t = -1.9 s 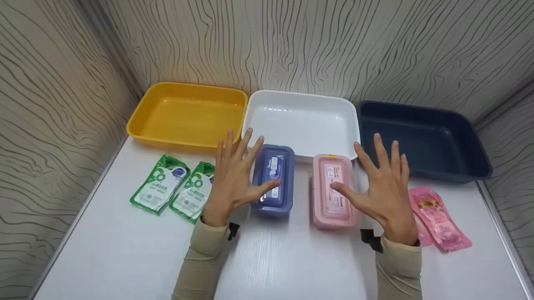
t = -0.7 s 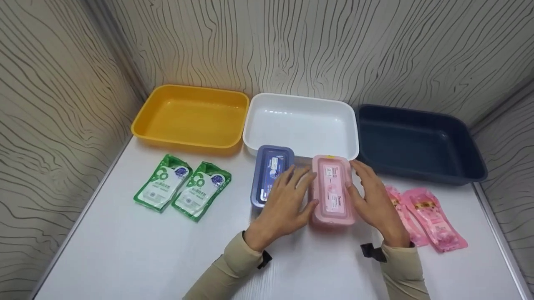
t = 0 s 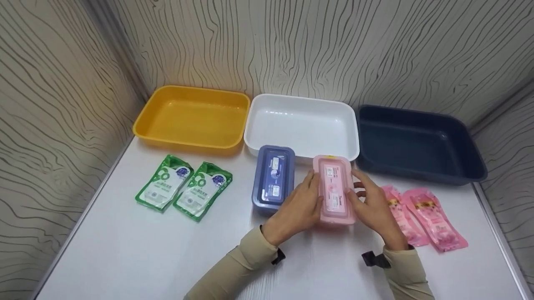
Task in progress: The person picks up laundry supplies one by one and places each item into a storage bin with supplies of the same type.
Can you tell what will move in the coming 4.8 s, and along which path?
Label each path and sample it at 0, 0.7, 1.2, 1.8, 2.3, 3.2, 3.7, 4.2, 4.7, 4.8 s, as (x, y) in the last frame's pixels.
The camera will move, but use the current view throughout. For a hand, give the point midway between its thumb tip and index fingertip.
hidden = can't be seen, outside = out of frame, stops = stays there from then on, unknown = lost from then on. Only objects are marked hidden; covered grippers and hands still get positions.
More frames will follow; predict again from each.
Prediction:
pink lidded plastic box: (335, 191) (335, 192) (338, 187) (341, 178) (341, 167) (338, 146) (338, 134) (337, 126) (337, 120) (336, 120)
left hand: (327, 190) (328, 191) (328, 190) (327, 178) (329, 171) (327, 151) (327, 140) (325, 135) stops
right hand: (353, 187) (354, 188) (361, 185) (366, 175) (364, 167) (359, 157) (358, 146) (356, 135) (356, 131) (355, 131)

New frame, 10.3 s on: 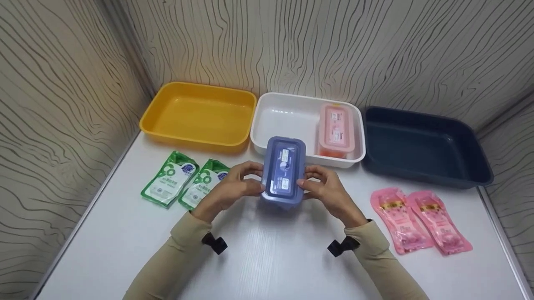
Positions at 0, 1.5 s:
blue lidded plastic box: (284, 171) (292, 130)
left hand: (272, 186) (280, 145)
right hand: (305, 185) (316, 147)

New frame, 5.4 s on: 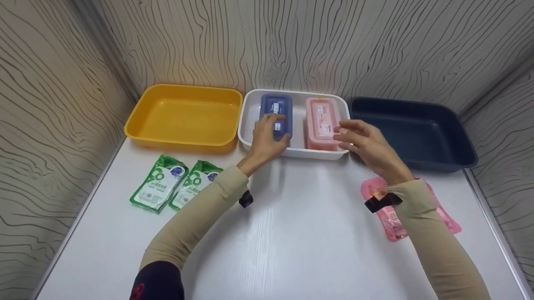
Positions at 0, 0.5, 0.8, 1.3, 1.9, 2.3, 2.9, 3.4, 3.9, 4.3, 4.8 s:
pink detergent pouch: (441, 212) (441, 212) (441, 212) (441, 212) (441, 212) (427, 205) (432, 207) (438, 182) (424, 150) (419, 142) (401, 134)
left hand: (294, 135) (343, 162) (359, 179) (364, 178) (364, 173) (364, 169) unknown
right hand: (345, 136) (403, 166) (422, 183) (430, 202) (438, 213) (443, 221) (450, 221) (454, 196) (442, 163) (436, 154) (418, 147)

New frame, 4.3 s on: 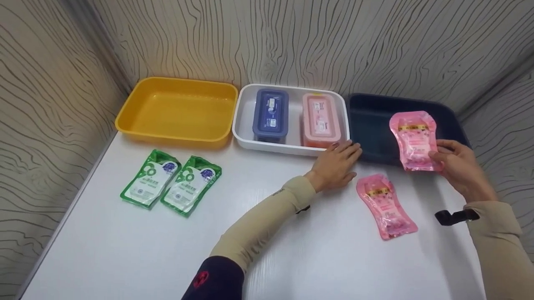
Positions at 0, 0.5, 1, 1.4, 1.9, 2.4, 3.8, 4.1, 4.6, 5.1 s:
pink detergent pouch: (416, 141) (398, 132) (381, 130) (376, 131) (372, 132) (371, 132) (367, 135) stops
right hand: (433, 153) (415, 145) (401, 141) (397, 142) (393, 142) (390, 143) (405, 153) (405, 169) (402, 193) (398, 210)

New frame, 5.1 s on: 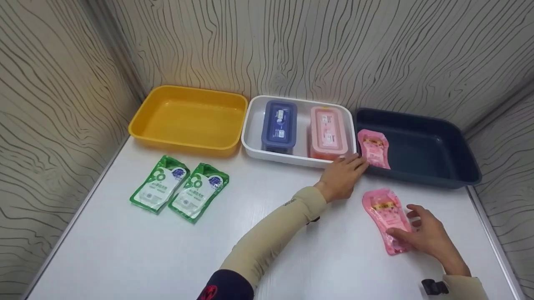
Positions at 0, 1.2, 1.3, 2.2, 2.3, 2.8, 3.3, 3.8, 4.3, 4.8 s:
pink detergent pouch: (390, 221) (395, 222) (395, 222) (411, 202) (414, 197) (418, 180) (420, 164) (427, 151) (426, 145) (425, 149)
right hand: (404, 225) (414, 228) (415, 228) (432, 210) (435, 207) (437, 190) (440, 176) (445, 162) (446, 154) (443, 160)

